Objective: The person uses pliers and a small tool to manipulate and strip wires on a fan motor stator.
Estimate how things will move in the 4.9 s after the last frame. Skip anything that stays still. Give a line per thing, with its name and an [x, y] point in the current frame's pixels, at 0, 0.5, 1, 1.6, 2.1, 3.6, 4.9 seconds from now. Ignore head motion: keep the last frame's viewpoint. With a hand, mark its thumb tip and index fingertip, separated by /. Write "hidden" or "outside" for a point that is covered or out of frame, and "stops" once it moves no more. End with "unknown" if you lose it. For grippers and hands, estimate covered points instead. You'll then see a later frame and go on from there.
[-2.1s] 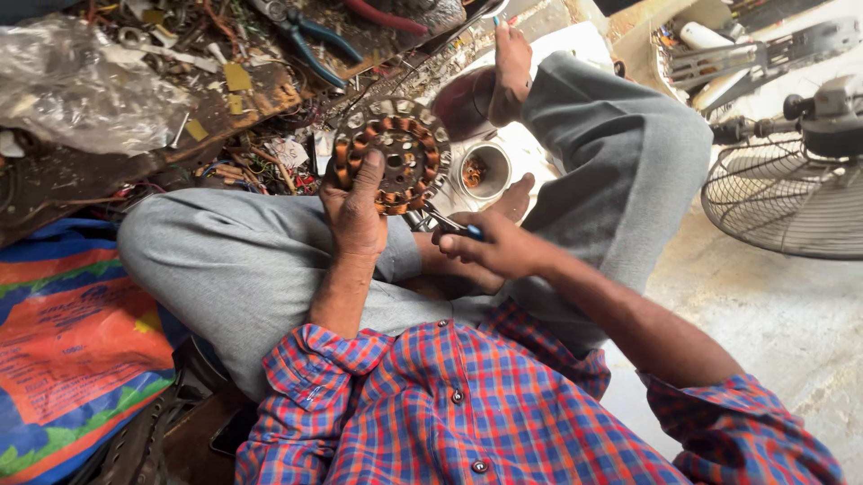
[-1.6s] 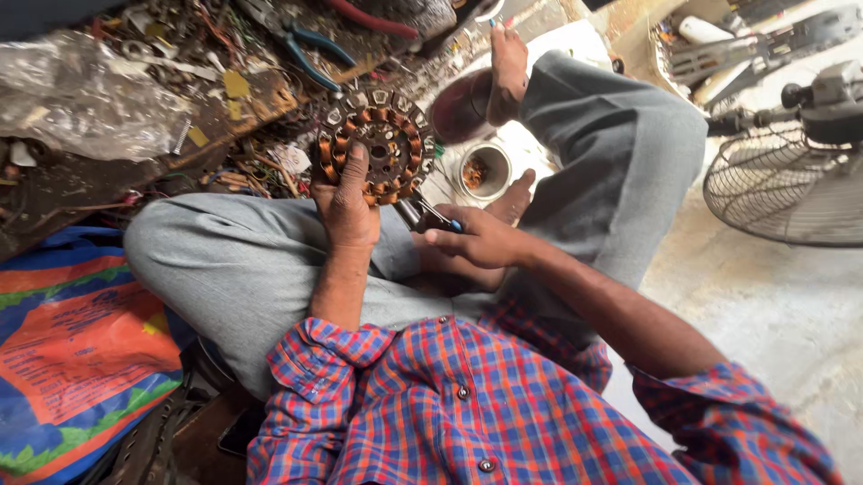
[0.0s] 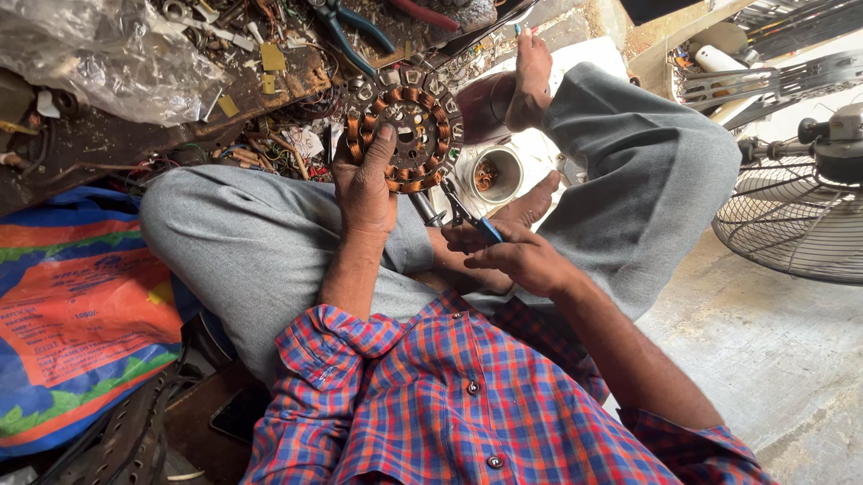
fan motor stator with copper coils: [402, 136] [402, 133] [408, 137] [424, 145] [394, 137] [349, 124] [328, 153]
small blue-handled wire cutters: [475, 222] [472, 219] [477, 209] [476, 208] [443, 206] hidden [425, 5]
teal-handled long-nose pliers: [340, 23] [340, 23] [340, 23] [340, 23] [340, 23] [340, 23] [325, 2]
left hand: [386, 133]/[383, 120] [386, 132]/[384, 120] [397, 135]/[393, 127] [410, 148]/[405, 129] [385, 133]/[373, 120] [307, 129]/[328, 97] [257, 158]/[290, 110]
right hand: [481, 259]/[454, 233] [481, 240]/[455, 230] [482, 230]/[464, 224] [469, 225]/[465, 235] [434, 214]/[441, 210] [455, 0]/outside [358, 41]/[363, 14]

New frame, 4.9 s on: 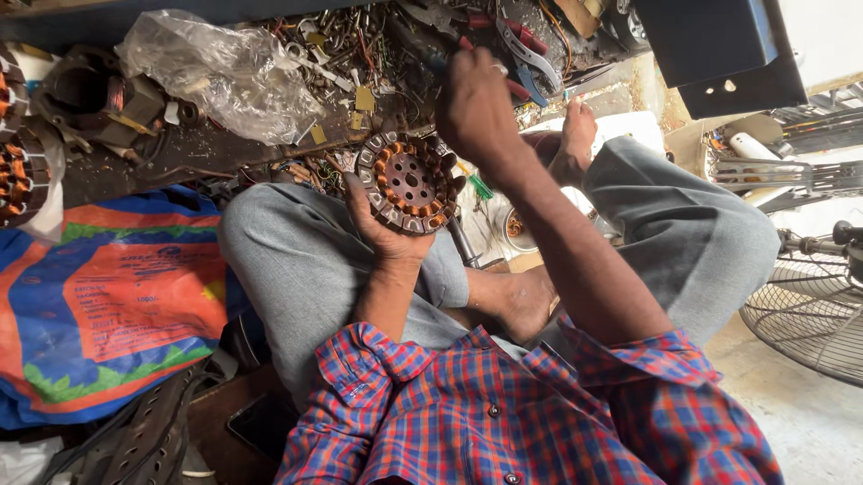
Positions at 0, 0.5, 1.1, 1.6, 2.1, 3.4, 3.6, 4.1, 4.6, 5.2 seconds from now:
fan motor stator with copper coils: [407, 182] [419, 183] [412, 184] [459, 207] [421, 175] [471, 200] [467, 191] [395, 159] [421, 164] [417, 165]
small blue-handled wire cutters: [529, 67] [529, 67] [529, 67] [529, 67] [529, 67] [529, 67] [529, 67] [529, 67] [533, 54] [567, 59]
teal-handled long-nose pliers: [429, 54] [505, 245] [456, 272] [479, 288] [515, 220] [514, 206] [529, 163] [443, 64] [446, 75] [446, 75]
left hand: [348, 177]/[381, 139] [349, 170]/[424, 138] [362, 180]/[410, 150] [392, 184]/[449, 157] [393, 153]/[414, 137] [487, 191]/[463, 162] [446, 176]/[435, 156] [388, 157]/[367, 134] [409, 163]/[392, 141] [410, 162]/[411, 144]
right hand: [448, 89]/[457, 67] [502, 281]/[488, 283] [451, 284]/[464, 286] [478, 306]/[471, 313] [512, 243]/[522, 253] [484, 243]/[500, 234] [488, 213]/[514, 204] [445, 101]/[469, 76] [544, 98]/[542, 57] [567, 59]/[573, 44]

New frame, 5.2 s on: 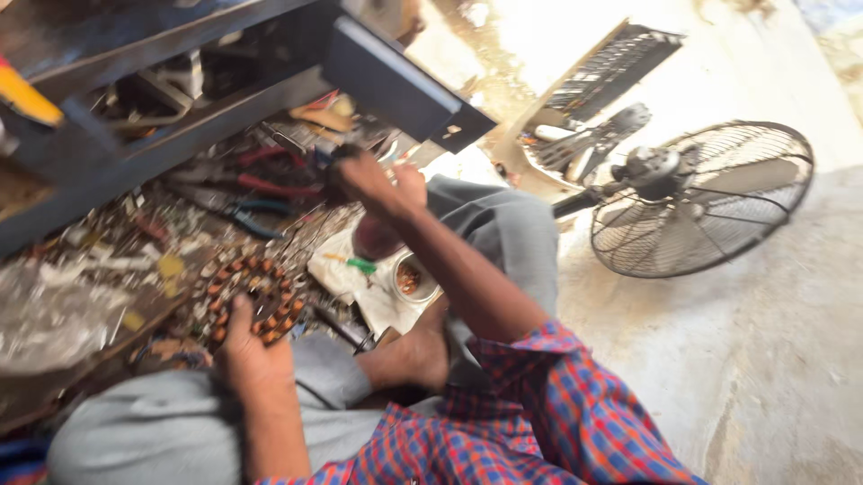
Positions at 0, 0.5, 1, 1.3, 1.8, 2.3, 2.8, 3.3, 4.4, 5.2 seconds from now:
fan motor stator with copper coils: [254, 296] [275, 292] [263, 289] [261, 293] [264, 293] [278, 293] [292, 282] [283, 276] [286, 287] [296, 283]
small blue-handled wire cutters: [328, 160] [362, 297] [355, 351] [345, 338] [345, 338] [341, 327] [349, 334] [341, 332] [353, 327] [354, 341]
left hand: [243, 299]/[239, 281] [266, 296]/[256, 290] [247, 294]/[234, 287] [250, 297]/[233, 288] [254, 296]/[236, 286] [265, 295]/[252, 282] [234, 284]/[250, 272] [222, 281]/[249, 270] [229, 296]/[261, 270] [237, 291]/[264, 268]
right hand: [338, 154]/[338, 141] [386, 320]/[362, 296] [391, 370]/[360, 363] [386, 358]/[348, 347] [375, 346]/[351, 342] [360, 313]/[355, 336] [349, 355]/[355, 345] [353, 337]/[351, 319] [363, 338]/[349, 326] [382, 357]/[352, 356]

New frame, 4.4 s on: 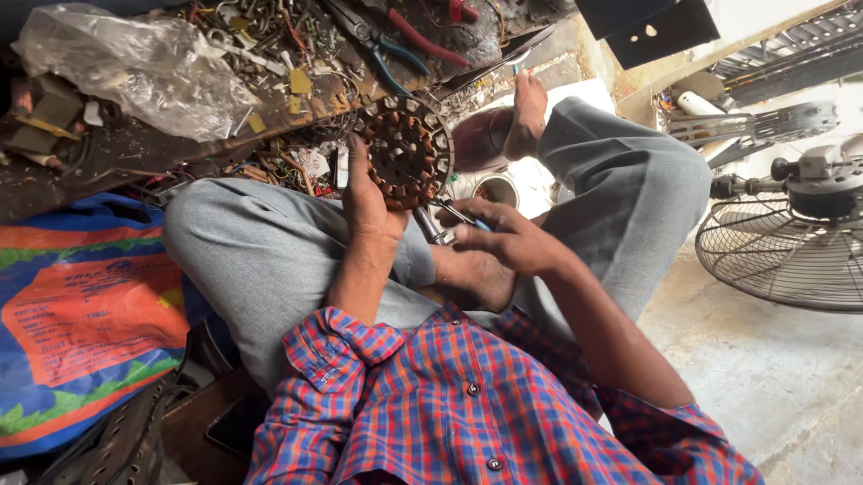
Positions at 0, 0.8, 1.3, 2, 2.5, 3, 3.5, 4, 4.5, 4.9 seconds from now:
fan motor stator with copper coils: [403, 154] [412, 153] [412, 156] [392, 152] [410, 157] [373, 182] [361, 171] [362, 173] [354, 170] [361, 172]
small blue-handled wire cutters: [465, 218] [474, 231] [468, 213] [479, 194] [465, 149] outside [450, 13] stops
teal-handled long-nose pliers: [382, 51] [382, 51] [382, 51] [382, 51] [382, 51] [382, 51] [371, 51] [453, 197] [429, 255] [448, 256]
left hand: [351, 139]/[384, 125] [358, 137]/[385, 126] [366, 141]/[383, 133] [343, 137]/[364, 129] [400, 160]/[372, 135] [329, 167]/[365, 149] [297, 166]/[341, 131] [286, 165]/[337, 122] [275, 165]/[337, 125] [286, 164]/[365, 106]
right hand: [460, 235]/[447, 219] [484, 261]/[447, 247] [481, 211]/[462, 228] [469, 205]/[472, 209] [449, 150]/[443, 138] [414, 31]/[429, 10] [400, 78]/[407, 46] [465, 197]/[447, 196] [462, 282]/[439, 266] [478, 274]/[452, 274]

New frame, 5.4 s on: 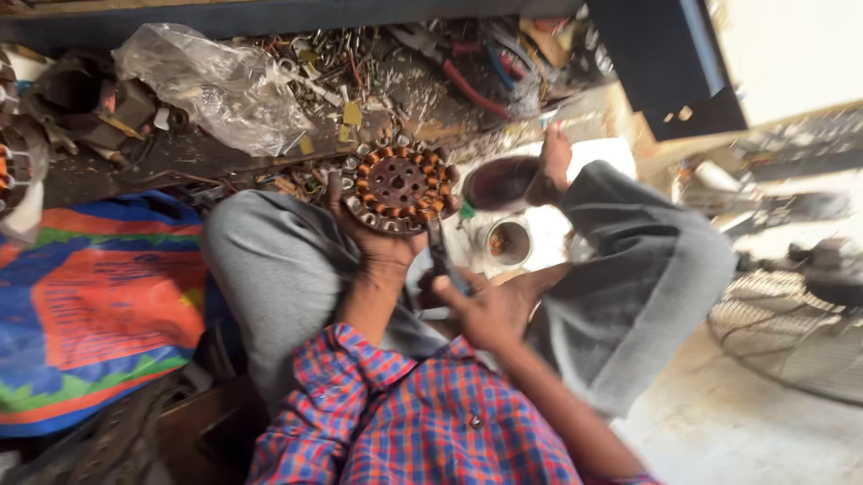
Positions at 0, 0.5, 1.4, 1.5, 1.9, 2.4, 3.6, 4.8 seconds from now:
fan motor stator with copper coils: [398, 186] [436, 205] [430, 183] [431, 181] [420, 186] [431, 198] [425, 191] [404, 188]
teal-handled long-nose pliers: [442, 267] [481, 270] [558, 247] [559, 247] [557, 239] [520, 248] [605, 215] [495, 86]
left hand: [330, 177]/[392, 146] [397, 189]/[433, 172] [402, 156]/[431, 149] [391, 151]/[430, 145] [371, 163]/[405, 148] [370, 180]/[447, 144] [362, 169]/[443, 132] [337, 175]/[393, 144]
right hand: [434, 279]/[426, 273] [473, 288]/[474, 286] [575, 263]/[576, 259] [574, 266]/[576, 262] [572, 258]/[573, 258] [487, 252]/[491, 234] [591, 240]/[582, 240] [485, 123]/[514, 67]

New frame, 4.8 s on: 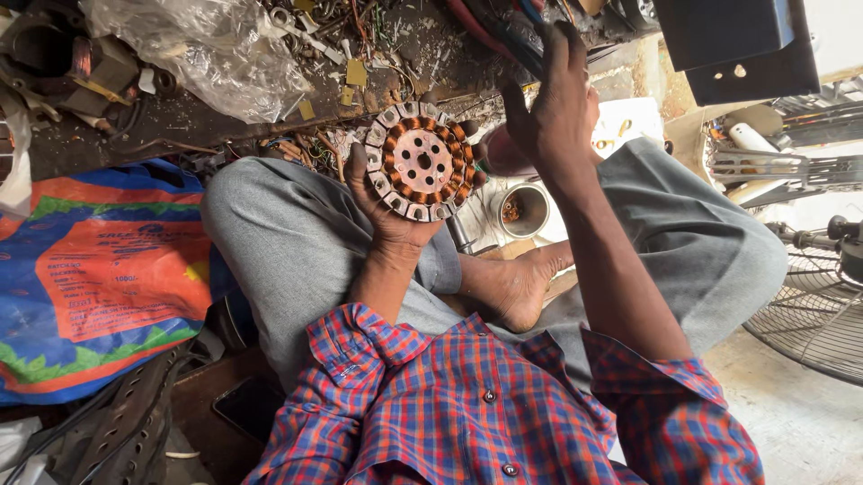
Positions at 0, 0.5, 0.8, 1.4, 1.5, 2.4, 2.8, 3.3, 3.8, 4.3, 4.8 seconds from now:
fan motor stator with copper coils: [421, 162] [427, 166] [432, 166] [431, 166] [423, 157] [440, 166] [513, 203] [467, 165] [430, 148] [417, 141] [440, 148]
small blue-handled wire cutters: [533, 11] [533, 11] [533, 11] [533, 11] [533, 11] [533, 11] [533, 11] [535, 12] [537, 14] outside [591, 240]
left hand: [349, 147]/[410, 112] [361, 148]/[434, 113] [368, 145]/[436, 122] [372, 140]/[425, 115] [370, 138]/[411, 113] [411, 143]/[442, 138] [525, 212]/[501, 148] [461, 180]/[458, 155] [421, 154]/[407, 120] [416, 151]/[406, 125] [419, 151]/[419, 128]
right hand: [511, 89]/[547, 23] [449, 226]/[440, 208] [461, 227]/[462, 208] [560, 207]/[567, 206] [594, 193]/[590, 194] [551, 184]/[564, 181] [570, 170]/[511, 168] [515, 107]/[519, 104] [528, 41]/outside [640, 27]/[628, 5] [570, 242]/[556, 241]

